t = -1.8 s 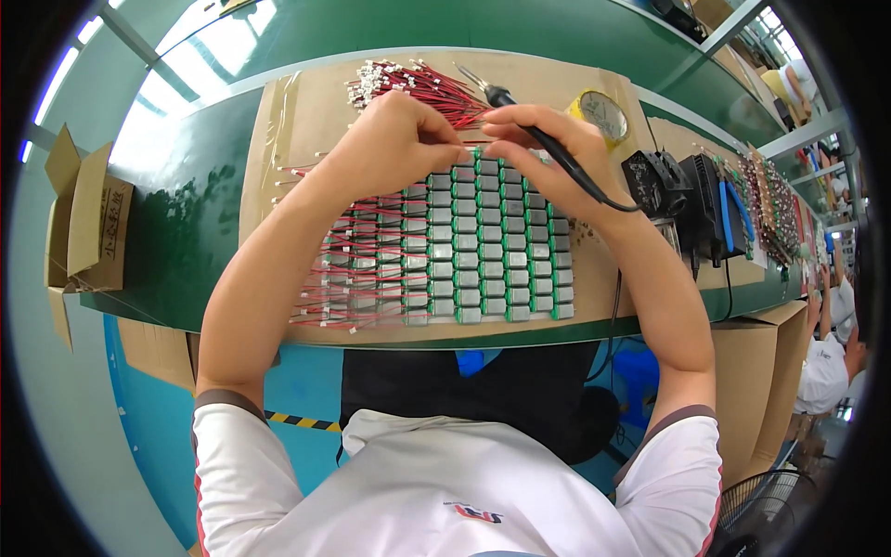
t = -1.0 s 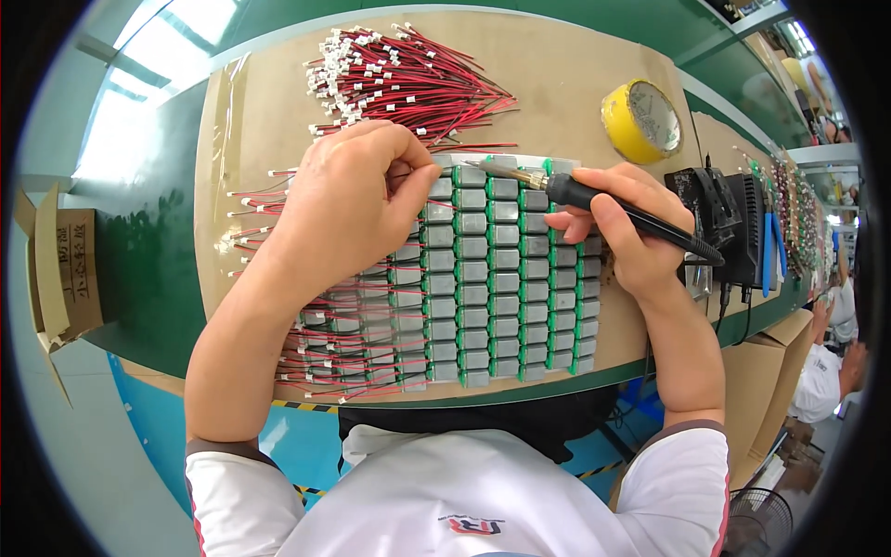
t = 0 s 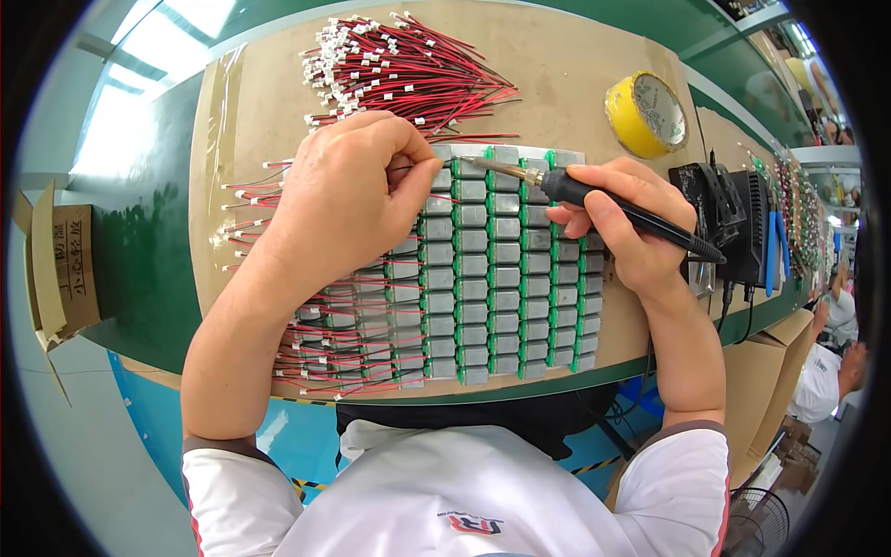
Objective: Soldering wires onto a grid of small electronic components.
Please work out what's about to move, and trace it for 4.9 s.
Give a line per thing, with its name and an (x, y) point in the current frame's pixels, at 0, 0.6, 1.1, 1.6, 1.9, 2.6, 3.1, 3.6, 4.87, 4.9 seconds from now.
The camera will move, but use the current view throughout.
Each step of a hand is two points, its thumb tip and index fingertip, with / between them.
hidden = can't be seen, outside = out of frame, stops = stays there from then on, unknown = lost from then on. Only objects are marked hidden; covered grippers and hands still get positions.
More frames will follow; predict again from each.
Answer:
black soldering iron: (585, 195) (585, 193) (585, 193) (592, 193) (594, 194) (607, 186) (602, 201) (591, 203) stops
red and black wire with white connector: (400, 168) (399, 169) (401, 169) (396, 168) (388, 166) (391, 186) (397, 166) (401, 172) stops
left hand: (426, 163)/(414, 161) (424, 168)/(412, 167) (425, 165)/(413, 161) (423, 166)/(412, 164) (420, 163)/(408, 166) (423, 189)/(415, 169) (427, 171)/(408, 164) stops
right hand: (586, 197)/(570, 168) (587, 196)/(571, 167) (588, 194)/(571, 164) (589, 192)/(571, 164) (596, 191)/(573, 160) (604, 183)/(583, 151) (606, 198)/(585, 170) (592, 205)/(575, 178) stops

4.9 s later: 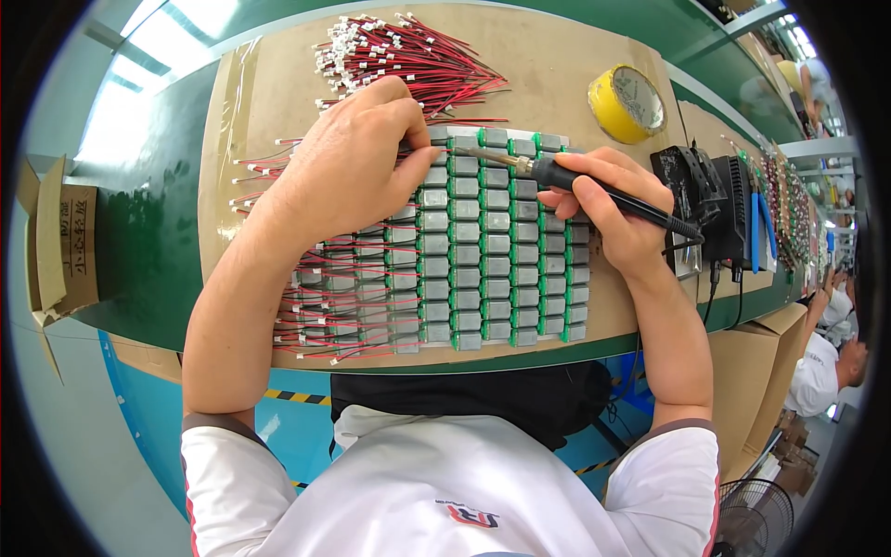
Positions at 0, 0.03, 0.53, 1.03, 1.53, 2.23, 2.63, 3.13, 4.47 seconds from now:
black soldering iron: (574, 181) (574, 181) (574, 87) (496, 79) (538, 62) (561, 142) (536, 165) (594, 174) (578, 186)
red and black wire with white connector: (404, 150) (404, 150) hidden hidden hidden (370, 139) hidden hidden hidden
red and black wire with white connector: hidden hidden hidden hidden (441, 78) (418, 155) (409, 169) (404, 158) (400, 159)
left hand: (426, 150)/(404, 145) (425, 150)/(404, 145) (428, 151)/(409, 147) (432, 151)/(415, 145) (432, 154)/(415, 147) (386, 147)/(417, 101) (441, 180)/(447, 170) (421, 162)/(413, 158) (414, 160)/(406, 158)
right hand: (579, 181)/(555, 157) (580, 181)/(557, 156) (530, 75)/(512, 42) (477, 84)/(455, 63) (509, 72)/(486, 39) (516, 158)/(503, 115) (486, 181)/(475, 146) (584, 181)/(573, 131) (572, 189)/(554, 159)

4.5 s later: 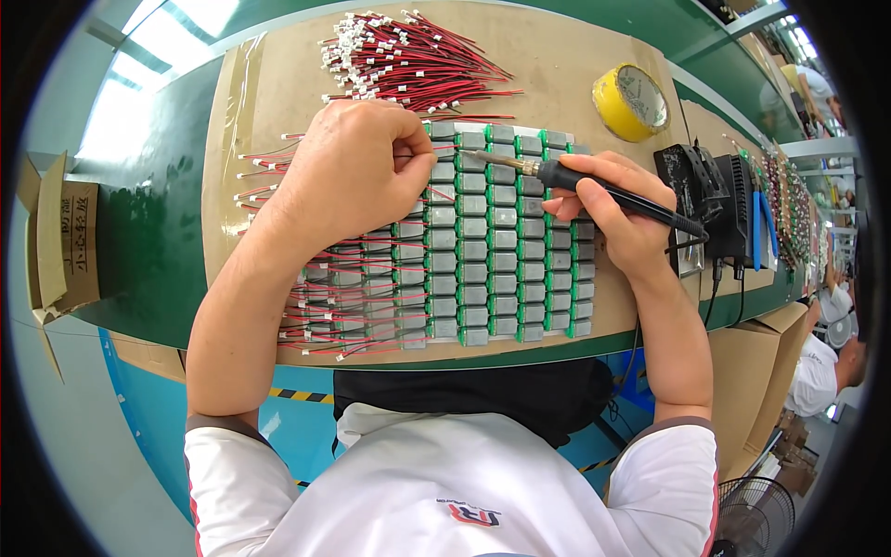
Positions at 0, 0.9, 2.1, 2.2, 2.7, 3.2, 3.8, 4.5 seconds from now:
black soldering iron: (583, 182) (587, 183) (606, 176) (603, 177) (588, 190) stops
red and black wire with white connector: (406, 155) hidden (405, 175) (405, 175) (407, 166) stops
right hand: (578, 186)/(560, 156) (583, 183)/(566, 155) (607, 172)/(583, 144) (605, 174)/(581, 146) (589, 191)/(564, 163) (584, 193)/(560, 165) stops

